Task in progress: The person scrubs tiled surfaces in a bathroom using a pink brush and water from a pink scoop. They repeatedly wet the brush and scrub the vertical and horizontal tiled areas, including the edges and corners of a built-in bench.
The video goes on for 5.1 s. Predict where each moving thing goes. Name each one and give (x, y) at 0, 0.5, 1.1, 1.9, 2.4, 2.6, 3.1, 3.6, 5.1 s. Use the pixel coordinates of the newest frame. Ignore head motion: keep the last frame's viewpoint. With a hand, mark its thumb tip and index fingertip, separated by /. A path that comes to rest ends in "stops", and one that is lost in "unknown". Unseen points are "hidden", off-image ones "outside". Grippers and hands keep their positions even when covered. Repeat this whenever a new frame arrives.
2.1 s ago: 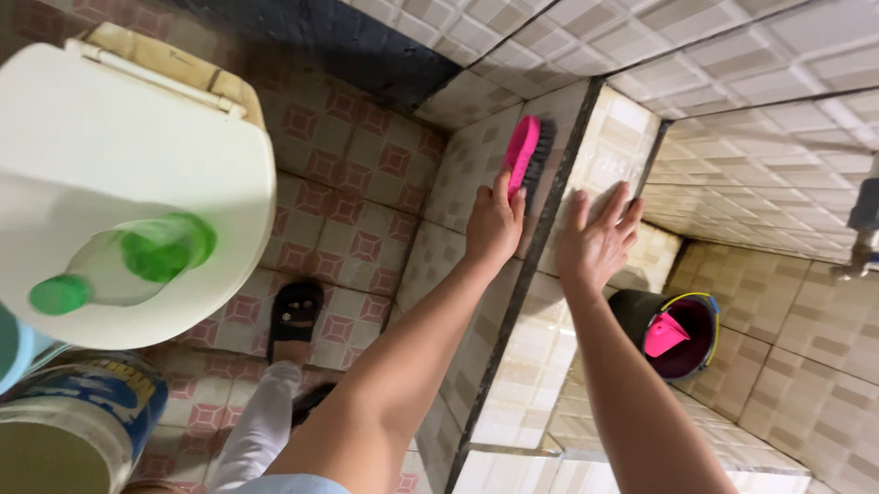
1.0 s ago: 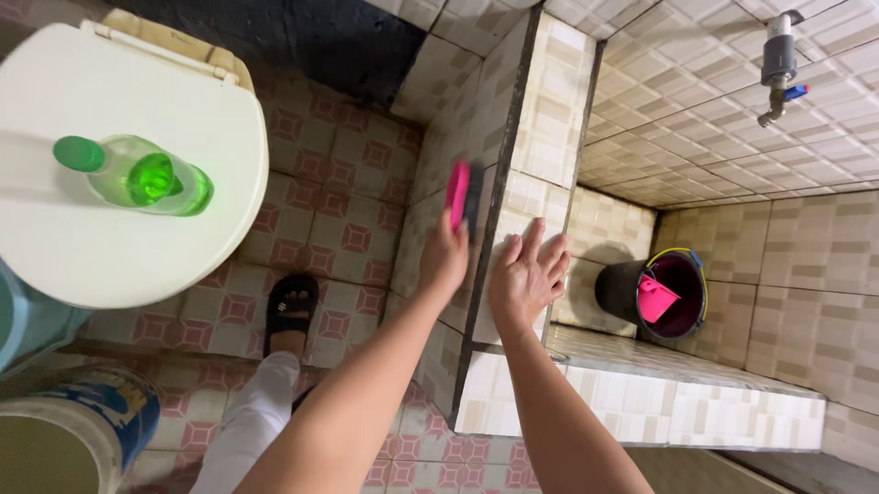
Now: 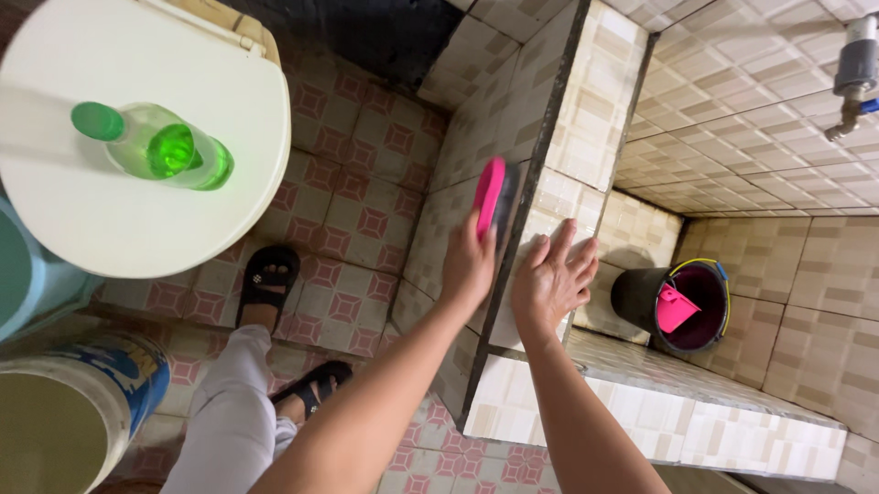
pink scrub brush: (493, 202) (462, 244) (469, 183) (460, 179) (438, 201) (455, 157) (455, 139) (436, 161) (425, 159)
left hand: (492, 230)/(478, 208) (464, 263)/(449, 243) (469, 200)/(457, 188) (461, 201)/(450, 189) (439, 214)/(429, 206) (454, 175)/(443, 165) (456, 162)/(447, 150) (437, 175)/(427, 162) (428, 171)/(414, 164)
right hand: (542, 239)/(573, 220) (547, 240)/(578, 225) (590, 118)/(613, 95) (573, 112)/(600, 90) (579, 113)/(604, 90) (580, 116)/(604, 94) (587, 121)/(615, 103) (568, 127)/(583, 105) (563, 115)/(560, 84)

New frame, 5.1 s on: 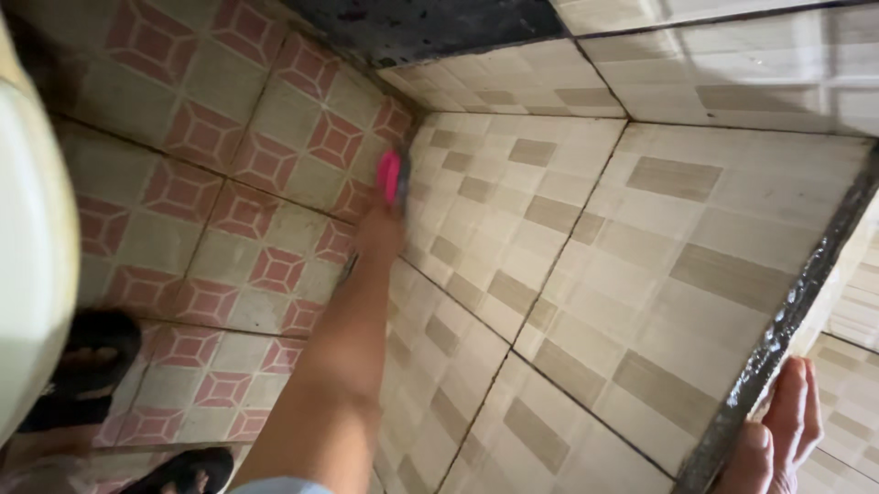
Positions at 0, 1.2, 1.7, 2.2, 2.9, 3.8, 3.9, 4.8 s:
pink scrub brush: (393, 181) (382, 284) (360, 296) (343, 299) (364, 367) (446, 407) (456, 384) (429, 469)
left hand: (395, 202)/(375, 184) (383, 310)/(366, 284) (366, 313)/(345, 287) (349, 318)/(330, 298) (364, 397)/(348, 366) (436, 451)/(422, 411) (445, 427)/(429, 390) outside/(412, 464)
right hand: (744, 439)/(773, 408) (752, 422)/(785, 361) (754, 427)/(789, 364) (759, 428)/(794, 363) (770, 431)/(805, 364) (767, 417)/(815, 363) (765, 414)/(812, 362) outside/(755, 461)

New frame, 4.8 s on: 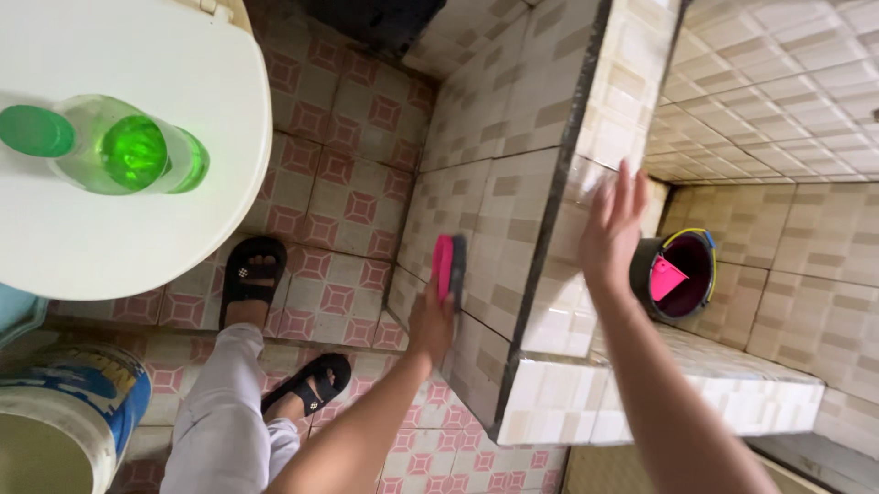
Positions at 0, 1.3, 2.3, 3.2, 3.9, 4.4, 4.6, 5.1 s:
pink scrub brush: (448, 270) (498, 253) (475, 343) (484, 267) (512, 363) (548, 228) (519, 216) (488, 320)
left hand: (450, 295)/(437, 271) (498, 280)/(486, 255) (475, 370)/(465, 344) (482, 298)/(467, 275) (516, 405)/(506, 368) (549, 268)/(547, 229) (518, 250)/(505, 217) (488, 354)/(481, 327)
right hand: (604, 194)/(625, 168) (514, 296)/(546, 241) (580, 321)/(610, 300) stops

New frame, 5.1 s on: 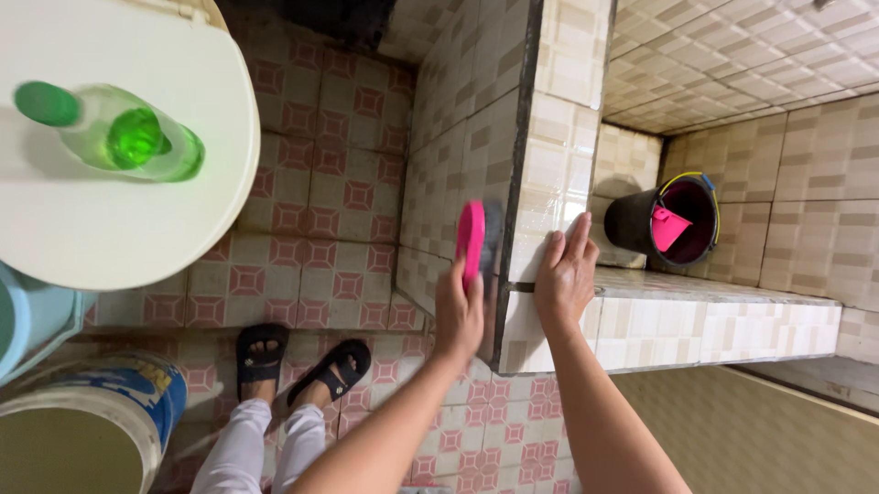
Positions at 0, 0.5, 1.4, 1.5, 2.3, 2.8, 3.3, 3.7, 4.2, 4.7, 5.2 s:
pink scrub brush: (475, 246) (457, 266) (422, 206) (410, 230) (419, 245) (407, 232) (393, 231) (397, 195) (393, 194) (389, 202) (381, 268)
left hand: (478, 276)/(470, 255) (462, 290)/(447, 270) (425, 222)/(414, 211) (415, 238)/(402, 230) (422, 271)/(408, 248) (414, 249)/(397, 233) (400, 241)/(383, 230) (403, 214)/(386, 201) (397, 211)/(384, 201) (394, 218)/(380, 208) (388, 278)/(373, 272)

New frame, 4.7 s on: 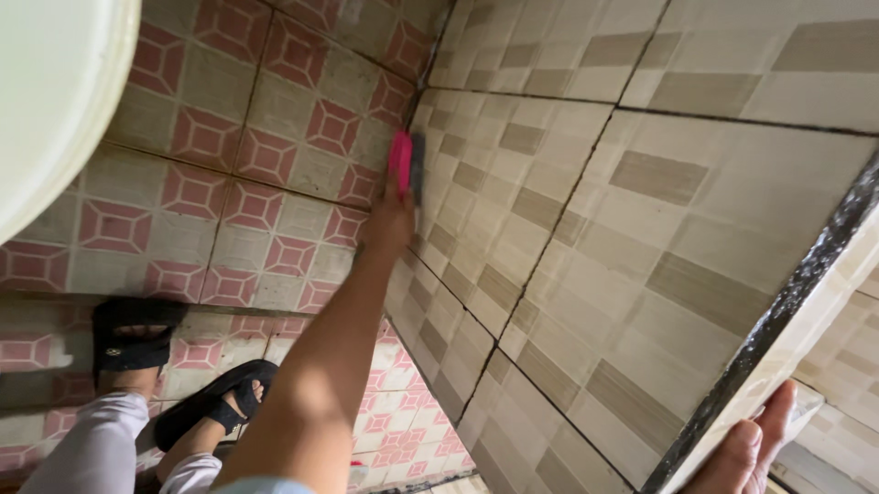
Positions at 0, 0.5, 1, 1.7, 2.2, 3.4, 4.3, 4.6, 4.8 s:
pink scrub brush: (404, 167) (371, 255) (455, 279) (463, 267) (519, 319) (594, 388) (540, 466) (598, 460) (539, 408)
left hand: (406, 195)/(387, 171) (379, 274)/(357, 256) (457, 323)/(433, 285) (467, 301)/(444, 264) (517, 373)/(490, 320) (580, 455)/(548, 388) outside/(505, 454) outside/(560, 446) (538, 451)/(510, 394)
right hand: (756, 429)/(789, 389) (757, 433)/(796, 394) (751, 450)/(804, 411) (758, 437)/(814, 405) (759, 429)/(814, 396) (741, 423)/(797, 391) (752, 416)/(809, 385) (731, 413)/(795, 385) (694, 421)/(727, 375)

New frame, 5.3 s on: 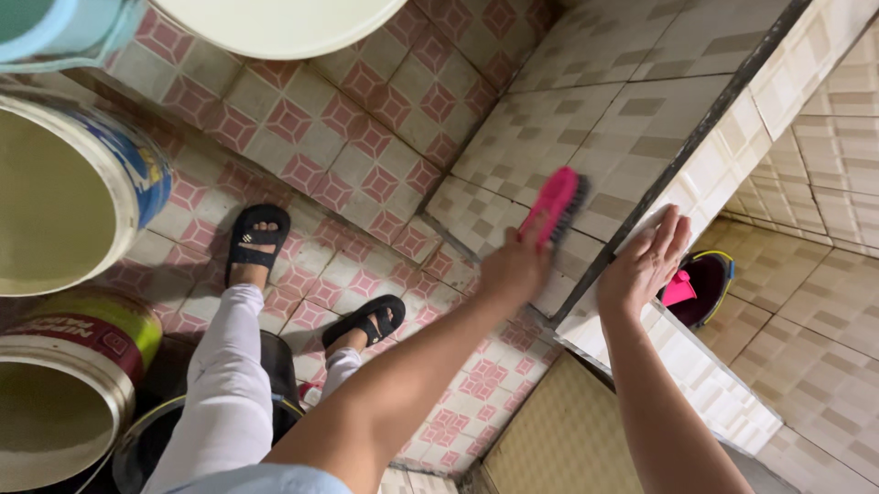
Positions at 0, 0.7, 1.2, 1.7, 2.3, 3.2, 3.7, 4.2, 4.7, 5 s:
pink scrub brush: (555, 210) (498, 203) (496, 183) (486, 180) (464, 170) (435, 211) (421, 206) (419, 242) (504, 199) (574, 253)
left hand: (545, 245)/(535, 209) (499, 230)/(487, 204) (495, 206)/(485, 183) (483, 205)/(473, 183) (463, 191)/(453, 174) (440, 226)/(428, 208) (420, 224)/(410, 209) (417, 234)/(421, 242) (465, 212)/(499, 229) (550, 284)/(577, 294)
right hand: (650, 231)/(676, 210) (662, 225)/(686, 206) (661, 220)/(688, 204) (659, 215)/(686, 200) (665, 221)/(689, 206) (679, 230)/(709, 220) (699, 224)/(723, 212) (647, 223)/(669, 202) (638, 230)/(669, 211) (596, 282)/(569, 266)

